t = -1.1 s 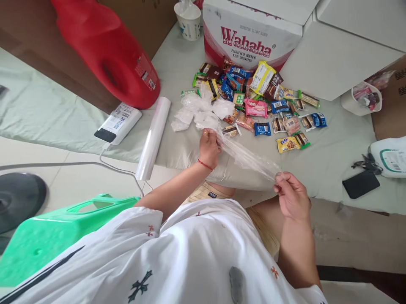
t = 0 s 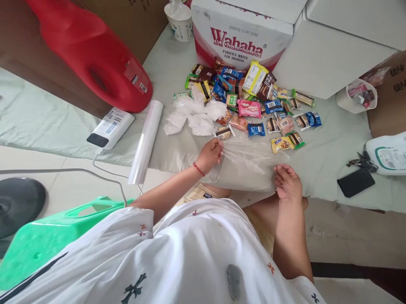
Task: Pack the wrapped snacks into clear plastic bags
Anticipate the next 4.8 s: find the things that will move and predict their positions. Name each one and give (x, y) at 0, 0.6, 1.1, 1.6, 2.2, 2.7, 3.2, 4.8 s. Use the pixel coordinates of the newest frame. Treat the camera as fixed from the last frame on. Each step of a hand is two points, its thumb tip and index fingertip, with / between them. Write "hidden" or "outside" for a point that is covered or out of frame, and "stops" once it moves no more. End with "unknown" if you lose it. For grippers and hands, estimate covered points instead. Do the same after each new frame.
clear plastic bag: (249, 160) (250, 161) (249, 162) (249, 159) (255, 171) (254, 165) (248, 164) (242, 167)
blue and brown snack packet: (225, 84) (225, 84) (225, 84) (225, 84) (225, 84) (225, 84) (225, 84) (252, 133)
left hand: (225, 143)/(222, 148) (224, 142)/(220, 146) (228, 145)/(223, 147) (227, 145)/(223, 147) (227, 141)/(226, 144) (230, 133)/(230, 127) (229, 150)/(234, 146) (231, 171)/(234, 147)
right hand: (276, 165)/(278, 166) (280, 170)/(281, 175) (241, 172)/(240, 164) (250, 172)/(241, 165) (223, 187)/(221, 191) (224, 184)/(220, 185) (218, 189)/(213, 189) (253, 127)/(259, 122)

